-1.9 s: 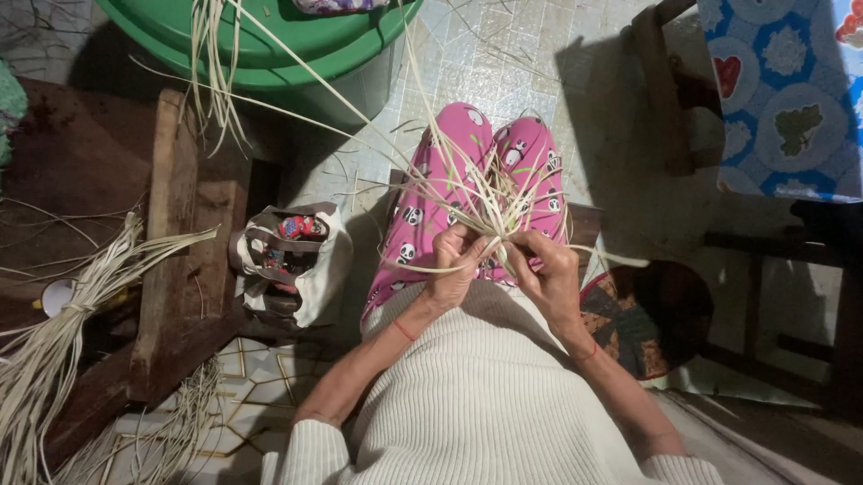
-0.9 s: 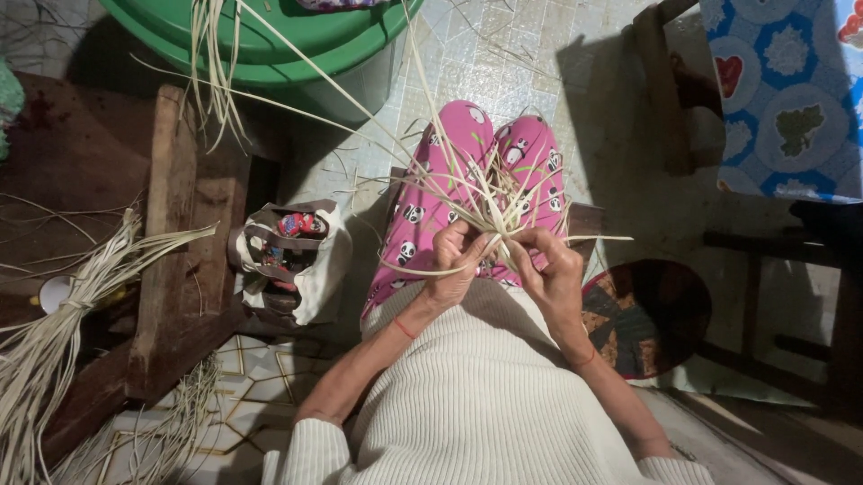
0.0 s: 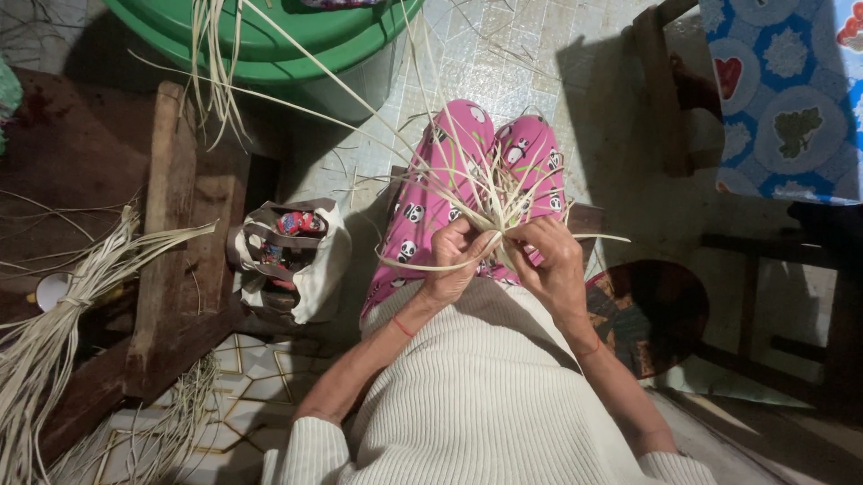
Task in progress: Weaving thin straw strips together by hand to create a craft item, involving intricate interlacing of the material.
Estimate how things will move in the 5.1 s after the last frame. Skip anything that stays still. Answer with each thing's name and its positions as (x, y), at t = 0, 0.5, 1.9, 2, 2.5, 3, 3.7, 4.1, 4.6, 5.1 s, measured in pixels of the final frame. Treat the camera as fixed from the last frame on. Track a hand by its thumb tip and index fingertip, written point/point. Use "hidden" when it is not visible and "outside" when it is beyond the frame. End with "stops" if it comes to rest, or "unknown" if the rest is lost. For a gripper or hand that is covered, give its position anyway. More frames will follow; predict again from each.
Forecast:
right hand: (505, 242)/(506, 242) (507, 241)/(508, 240) (509, 258)/(511, 251) (509, 260)/(510, 251) (516, 253)/(518, 252) (509, 249)/(514, 236) (506, 237)/(510, 234) (510, 240)/(513, 237) (522, 237)/(524, 234) (524, 252)/(523, 249)

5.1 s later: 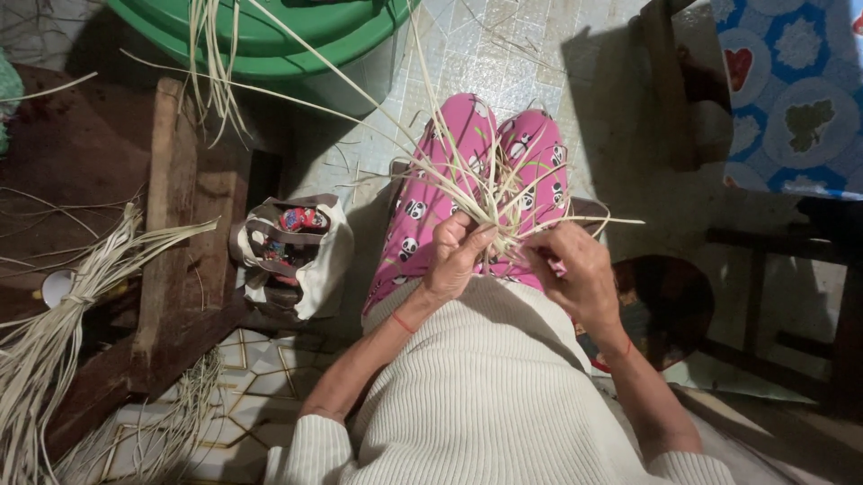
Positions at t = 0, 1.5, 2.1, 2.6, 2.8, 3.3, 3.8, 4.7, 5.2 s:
right hand: (525, 249)/(524, 246) (513, 238)/(511, 230) (516, 233)/(516, 231) (521, 232)/(517, 239) (515, 241)/(518, 240) (516, 236)/(519, 239) (514, 241)/(518, 236) (516, 232)/(519, 231) (513, 233)/(515, 234)

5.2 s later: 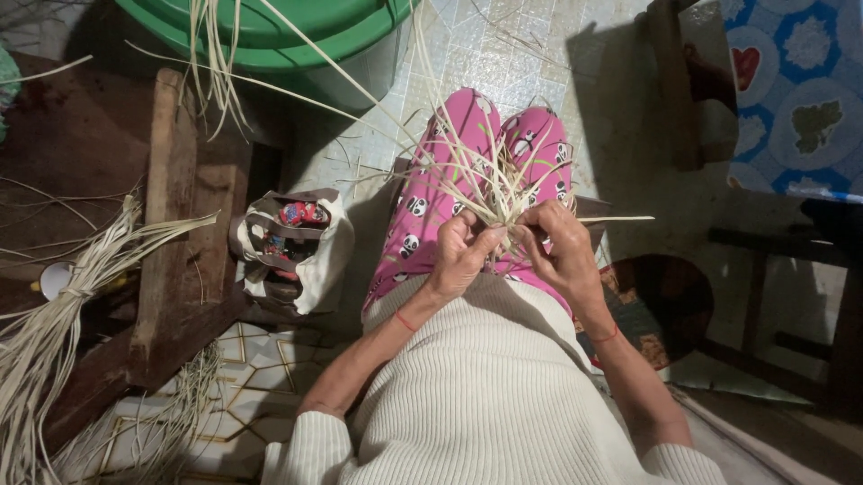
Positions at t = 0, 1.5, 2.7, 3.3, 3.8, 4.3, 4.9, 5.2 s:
right hand: (517, 229)/(518, 230) (518, 252)/(525, 249) (516, 251)/(521, 248) (523, 248)/(526, 246) (519, 244)/(521, 231) (520, 240)/(515, 227) stops

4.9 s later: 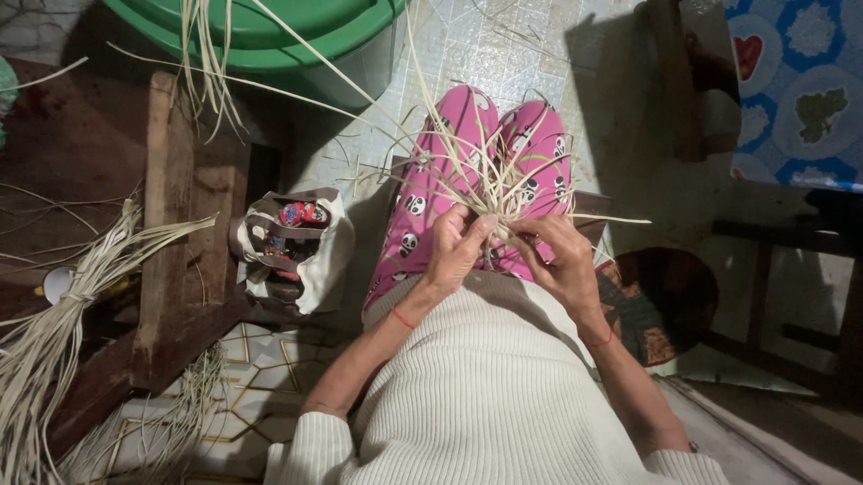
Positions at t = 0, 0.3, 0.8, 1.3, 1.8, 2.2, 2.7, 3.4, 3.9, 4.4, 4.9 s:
right hand: (514, 241)/(513, 227) (514, 238)/(510, 223) (511, 236)/(505, 222) (531, 240)/(528, 236) (514, 247)/(517, 238) (509, 256)/(511, 254) (521, 248)/(514, 240) (521, 245)/(524, 247) (521, 245)/(518, 242) stops

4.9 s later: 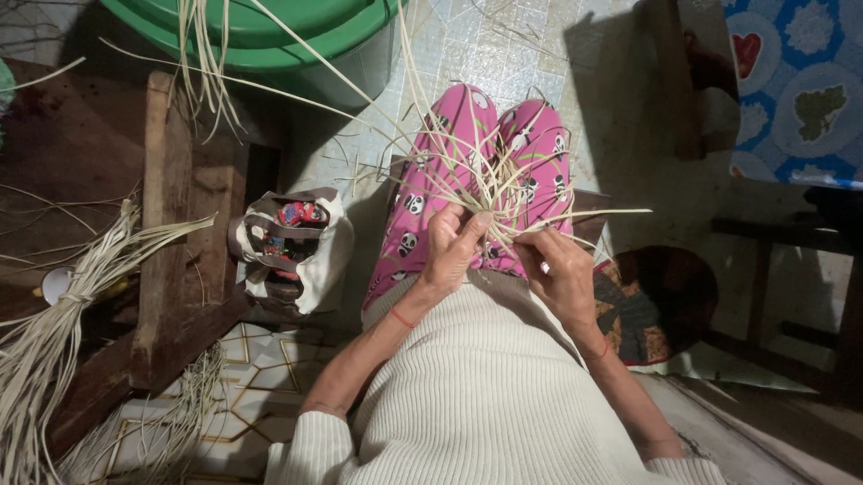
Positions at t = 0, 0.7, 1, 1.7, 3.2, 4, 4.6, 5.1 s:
right hand: (517, 245)/(514, 242) (531, 234)/(530, 233) (528, 235)/(527, 227) (509, 238)/(509, 227) (513, 245)/(519, 240) (516, 241)/(518, 238) (511, 241)/(503, 223) (510, 240)/(502, 224)

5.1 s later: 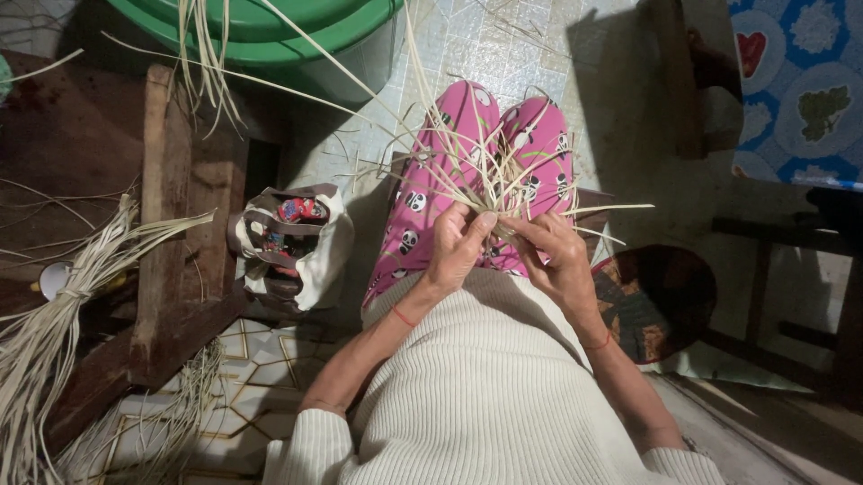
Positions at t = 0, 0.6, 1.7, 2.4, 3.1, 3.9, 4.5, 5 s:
right hand: (513, 239)/(505, 222) (514, 233)/(516, 231) (516, 228)/(518, 226) (511, 204)/(508, 200) (504, 199)/(511, 200) (570, 179)/(569, 179) (555, 168)/(549, 169) (509, 204)/(507, 197)

